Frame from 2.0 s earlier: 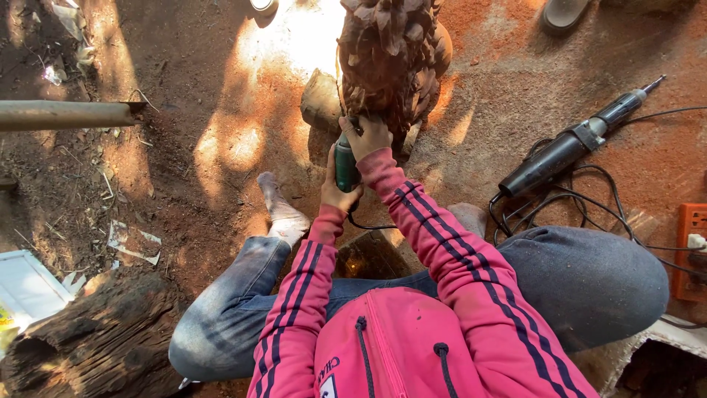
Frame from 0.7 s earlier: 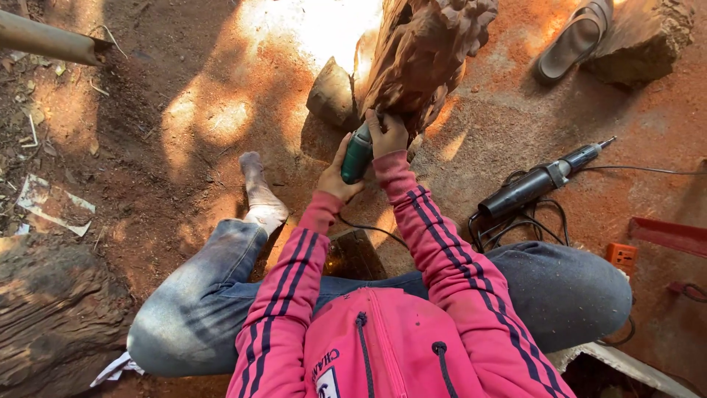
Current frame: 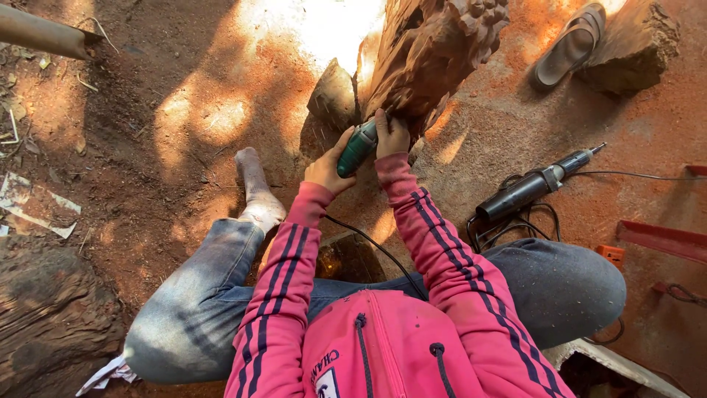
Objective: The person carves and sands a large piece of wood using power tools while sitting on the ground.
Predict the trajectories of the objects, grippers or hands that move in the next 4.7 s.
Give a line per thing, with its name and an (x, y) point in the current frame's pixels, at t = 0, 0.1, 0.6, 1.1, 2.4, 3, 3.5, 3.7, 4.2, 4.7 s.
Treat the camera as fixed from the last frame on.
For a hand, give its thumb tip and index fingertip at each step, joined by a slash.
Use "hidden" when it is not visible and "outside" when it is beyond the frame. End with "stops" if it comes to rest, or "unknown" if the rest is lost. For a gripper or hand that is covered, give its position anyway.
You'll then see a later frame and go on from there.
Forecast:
small green rotary tool: (358, 148) (359, 147) (363, 164) (384, 191) (432, 219) (652, 380) (569, 231) (586, 219) (553, 223) (570, 220)
left hand: (355, 178)/(350, 128) (358, 177)/(351, 129) (368, 194)/(350, 150) (395, 222)/(372, 181) (420, 278)/(428, 218) (411, 254)/(416, 215) (370, 234)/(371, 208) (373, 239)/(373, 212) (376, 244)/(373, 218) (377, 248)/(376, 220)
right hand: (376, 111)/(379, 129) (375, 109)/(377, 128) (371, 124)/(369, 134) (385, 148)/(382, 159) (440, 182)/(438, 179) (681, 358)/outside (588, 207)/(613, 216) (601, 200)/(625, 208) (569, 207)/(586, 216) (589, 193)/(621, 207)

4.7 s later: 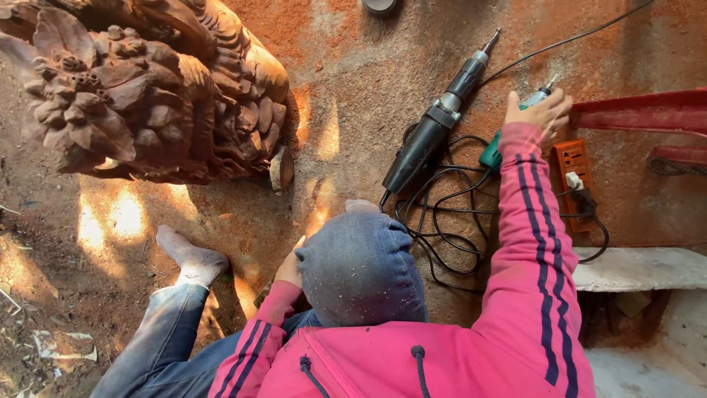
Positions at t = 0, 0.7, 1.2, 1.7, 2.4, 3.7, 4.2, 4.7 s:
large black die grinder: (435, 127) (436, 133) outside (221, 348) (247, 298) (219, 284) (220, 282) (225, 279)
left hand: (316, 264)/(307, 235) (323, 265)/(307, 241) (361, 314)/(338, 246) outside/(248, 349) (277, 373)/(258, 326) (250, 324)/(215, 290) (248, 321)/(214, 289) (251, 321)/(220, 288)
right hand: (516, 93)/(558, 92) (459, 88)/(480, 80) (393, 231)/(393, 199) (210, 248)/(205, 234) (221, 227)/(227, 225) (207, 206)/(211, 176) (211, 202)/(217, 174) (218, 200)/(223, 173)

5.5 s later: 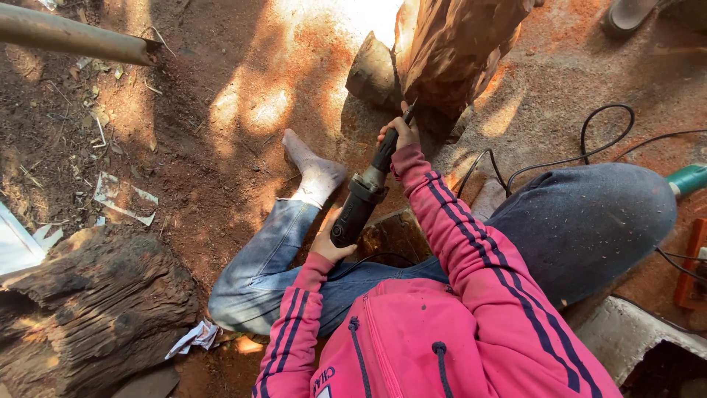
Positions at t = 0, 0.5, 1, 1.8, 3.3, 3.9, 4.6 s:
left hand: (360, 246)/(343, 204) (363, 242)/(345, 200) (364, 240)/(346, 197) (362, 247)/(343, 203) (372, 247)/(353, 207) stops

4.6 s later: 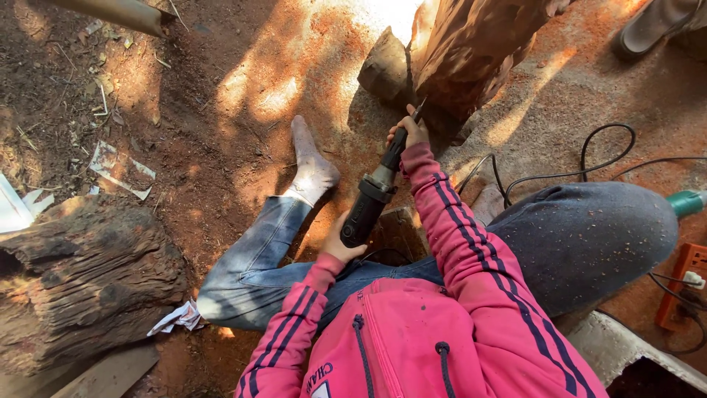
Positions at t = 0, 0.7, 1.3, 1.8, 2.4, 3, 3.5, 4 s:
left hand: (372, 242)/(353, 205) (381, 250)/(361, 213) (377, 252)/(356, 215) (379, 246)/(359, 210) (376, 250)/(356, 215) (379, 250)/(356, 215) (377, 258)/(355, 221) (370, 250)/(352, 210)
right hand: (398, 121)/(408, 106) (405, 119)/(411, 104) (400, 121)/(405, 107) (404, 116)/(410, 100) (398, 122)/(403, 108) (401, 121)/(405, 108) (398, 130)/(401, 119) (413, 125)/(416, 113)

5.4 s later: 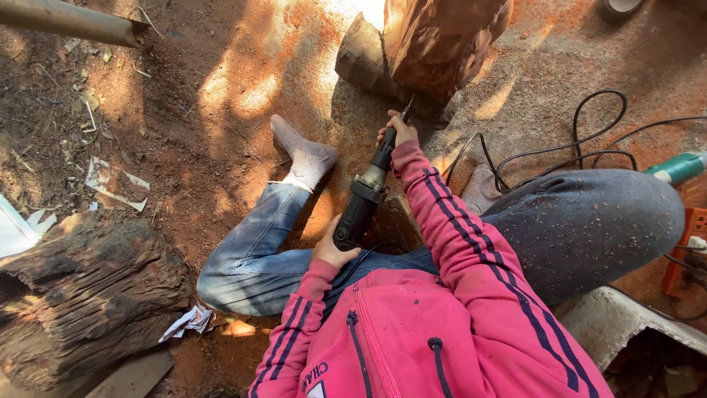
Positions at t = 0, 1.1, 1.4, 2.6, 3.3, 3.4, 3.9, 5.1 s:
right hand: (385, 122)/(388, 113) (401, 114)/(403, 105) (400, 114)/(402, 105) (388, 112)/(390, 104) (384, 109)/(386, 100) stops

